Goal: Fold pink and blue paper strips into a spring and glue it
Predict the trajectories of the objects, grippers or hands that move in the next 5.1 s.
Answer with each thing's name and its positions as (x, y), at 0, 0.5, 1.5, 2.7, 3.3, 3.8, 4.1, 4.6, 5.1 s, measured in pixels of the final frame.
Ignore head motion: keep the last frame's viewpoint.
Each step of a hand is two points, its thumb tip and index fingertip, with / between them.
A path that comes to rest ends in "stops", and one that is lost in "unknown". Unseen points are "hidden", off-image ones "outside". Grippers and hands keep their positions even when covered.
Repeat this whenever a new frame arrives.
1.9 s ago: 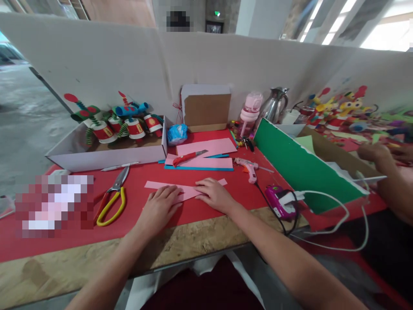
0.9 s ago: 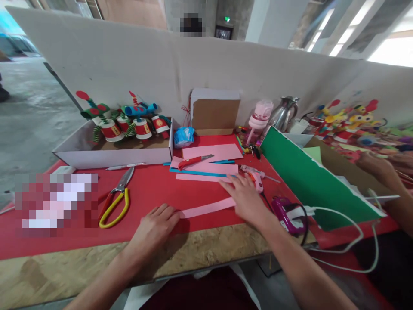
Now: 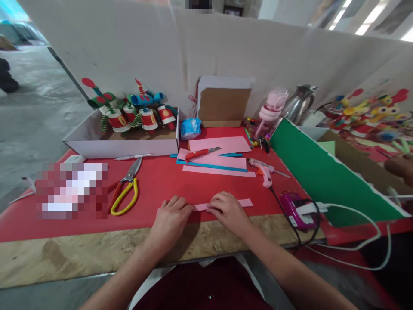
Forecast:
left hand: (189, 209)/(192, 211) (193, 203)/(192, 208) (190, 203)/(190, 208) (187, 212)/(202, 208) (196, 215)/(205, 208) (198, 220)/(212, 208) (199, 220)/(212, 207) (201, 223)/(213, 208) (201, 223)/(216, 208)
right hand: (206, 209)/(207, 209) (206, 204)/(209, 206) (209, 203)/(213, 205) (240, 199)/(240, 201) (245, 199)/(246, 204) (245, 201)/(248, 205) stops

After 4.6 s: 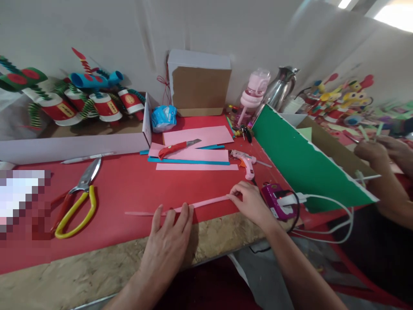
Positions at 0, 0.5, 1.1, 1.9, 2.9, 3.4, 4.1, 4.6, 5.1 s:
creased pink paper strip: (187, 208) (187, 208) (187, 208) (183, 210) (172, 214) (169, 212) stops
left hand: (179, 228)/(194, 209) (180, 228)/(196, 208) (180, 228)/(197, 207) (179, 227)/(196, 208) (142, 221)/(147, 201) (124, 223)/(138, 220) (128, 222)/(145, 215) (129, 215)/(132, 221) (132, 215)/(128, 224)
right hand: (228, 194)/(231, 197) (229, 195)/(233, 199) (230, 195)/(233, 198) (200, 242)/(198, 206) (164, 210)/(162, 201) (164, 217)/(165, 216) (163, 216)/(166, 216) (166, 209)/(172, 211) (167, 207)/(174, 209)

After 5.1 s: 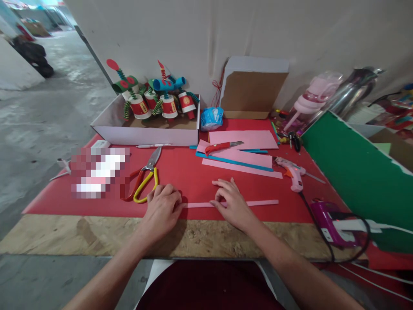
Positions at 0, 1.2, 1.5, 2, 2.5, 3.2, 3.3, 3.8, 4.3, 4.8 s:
creased pink paper strip: (214, 204) (223, 206) (230, 204) (231, 204) (231, 204) (228, 206) stops
left hand: (183, 200)/(179, 207) (191, 212)/(207, 202) (222, 242)/(231, 215) (226, 262)/(220, 213) (205, 250)/(196, 210) (215, 240)/(216, 209) (213, 241)/(214, 209) (195, 230)/(198, 202) (231, 235)/(231, 205) (198, 234)/(202, 206)
right hand: (211, 200)/(218, 204) (221, 241)/(215, 208) (222, 237)/(216, 207) (221, 235)/(215, 205) (221, 236)/(215, 205) (229, 239)/(224, 206) (237, 237)/(231, 206) (267, 227)/(261, 202) (267, 227)/(261, 202) (216, 245)/(214, 206)

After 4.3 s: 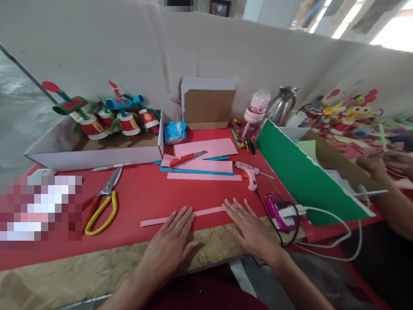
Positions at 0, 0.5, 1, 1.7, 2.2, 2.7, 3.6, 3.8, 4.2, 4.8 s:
creased pink paper strip: (192, 214) (189, 217) (188, 216) (188, 210) (193, 177) (194, 176) (189, 197) (190, 195) (189, 196) (191, 199)
left hand: (196, 243)/(195, 214) (163, 251)/(164, 221) (146, 247)/(151, 220) (176, 215)/(177, 220) (189, 186)/(184, 188) (198, 178)/(192, 187) (179, 200)/(182, 196) (179, 198)/(184, 195) (182, 196)/(186, 197) (182, 198)/(185, 202)
right hand: (228, 227)/(222, 205) (177, 258)/(176, 219) (228, 229)/(225, 204) (206, 233)/(199, 225) (191, 164)/(186, 170) (196, 164)/(189, 170) (201, 197)/(200, 192) (197, 200)/(195, 193) (196, 197)/(195, 196) (196, 200)/(196, 202)

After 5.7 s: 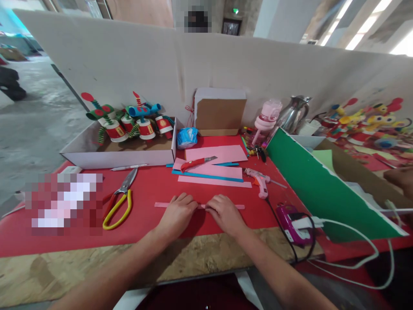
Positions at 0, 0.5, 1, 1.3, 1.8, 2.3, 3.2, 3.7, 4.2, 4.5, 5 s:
creased pink paper strip: (200, 206) (200, 206) (200, 206) (200, 206) (199, 206) (200, 206) (197, 207) (197, 207) (198, 207) (194, 199) (202, 173)
left hand: (195, 208)/(196, 210) (194, 205)/(196, 207) (192, 202)/(193, 205) (190, 203)/(194, 203) (189, 210)/(196, 204) (195, 231)/(192, 208) (185, 228)/(182, 208) (168, 224)/(171, 208) (184, 211)/(191, 210) (180, 202)/(182, 206) (200, 177)/(198, 179)
right hand: (205, 208)/(205, 209) (204, 208)/(206, 209) (206, 205)/(207, 206) (209, 202)/(209, 204) (192, 234)/(195, 206) (194, 236)/(195, 205) (188, 238)/(196, 205) (232, 229)/(235, 204) (208, 223)/(209, 203) (203, 203)/(197, 208) (204, 168)/(201, 175)

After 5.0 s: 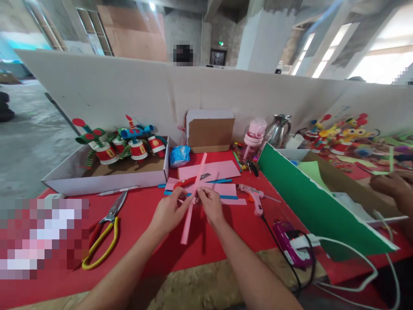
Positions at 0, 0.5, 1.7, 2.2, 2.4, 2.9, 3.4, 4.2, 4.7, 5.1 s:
creased pink paper strip: (194, 194) (193, 198) (193, 195) (169, 237) (170, 240) (169, 242) (169, 243) (166, 242) stops
left hand: (192, 198)/(190, 200) (197, 204)/(193, 217) (185, 206)/(183, 216) (172, 234)/(170, 241) (167, 237)/(170, 231) (176, 243)/(181, 241) (179, 241)/(179, 245) (180, 235)/(179, 241) (178, 236)/(179, 240) (180, 243)/(192, 235)
right hand: (195, 188)/(193, 196) (195, 189)/(193, 196) (203, 183)/(200, 187) (195, 239)/(193, 232) (196, 237)/(193, 234) (195, 237)/(193, 238) (199, 235)/(201, 238) (198, 232)/(204, 237) stops

